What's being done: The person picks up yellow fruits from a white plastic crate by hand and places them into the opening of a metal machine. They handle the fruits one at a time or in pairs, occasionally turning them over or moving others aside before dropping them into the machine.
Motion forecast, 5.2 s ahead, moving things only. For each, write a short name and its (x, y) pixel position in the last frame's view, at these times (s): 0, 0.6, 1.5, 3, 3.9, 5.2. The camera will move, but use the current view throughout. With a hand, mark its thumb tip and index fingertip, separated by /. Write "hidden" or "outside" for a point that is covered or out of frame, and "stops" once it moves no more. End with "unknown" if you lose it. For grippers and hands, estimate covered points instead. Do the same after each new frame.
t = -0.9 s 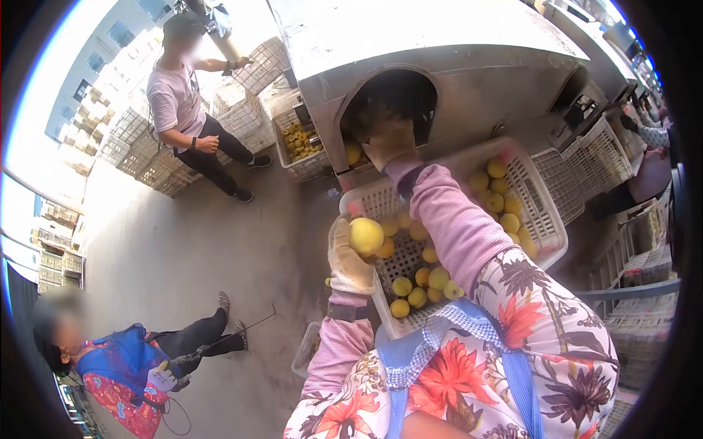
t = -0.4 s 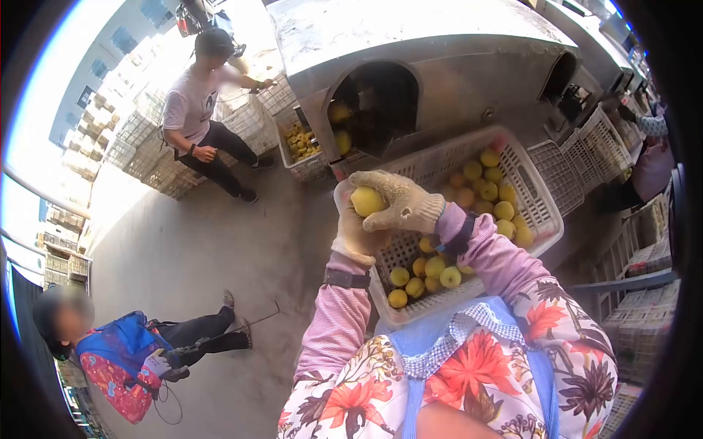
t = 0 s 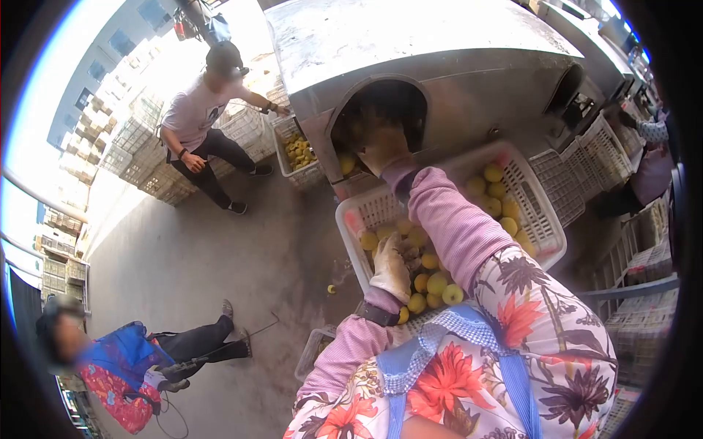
yellow fruit: hidden hidden hidden (397, 251) (381, 233) hidden
left hand: (392, 230)/(400, 226) (393, 241)/(372, 234) (406, 243)/(383, 236) (374, 213)/(370, 198) (348, 216)/(379, 203) (411, 231)/(393, 225)
right hand: (354, 141)/(359, 111) (420, 240)/(415, 236) (437, 200)/(415, 206) (378, 221)/(385, 194) (381, 249)/(382, 210) (408, 221)/(407, 209)

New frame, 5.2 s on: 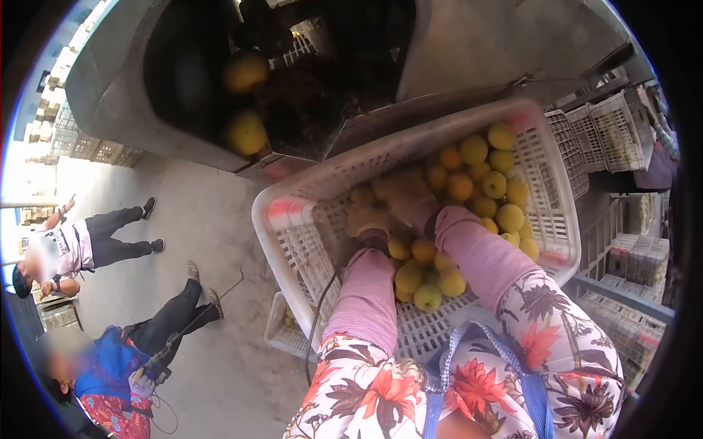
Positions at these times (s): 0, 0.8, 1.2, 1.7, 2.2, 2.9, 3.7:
yellow fruit: hidden (386, 271) (271, 100) hidden hidden hidden hidden
yellow fruit: hidden (313, 263) (254, 254) (290, 270) (262, 94) hidden hidden
yellow fruit: hidden (356, 301) (293, 313) (321, 328) (325, 263) (280, 130) hidden
left hand: (382, 204)/(358, 192) (316, 277)/(305, 244) (225, 281)/(273, 240) (267, 301)/(270, 230) (274, 237)/(292, 219) (409, 262)/(404, 240) (399, 290)/(378, 268)
right hand: (377, 195)/(376, 176) (390, 312)/(384, 228) (262, 117)/(289, 50) (287, 281)/(283, 245) (268, 115)/(262, 44) (271, 151)/(276, 59) (413, 208)/(408, 200)

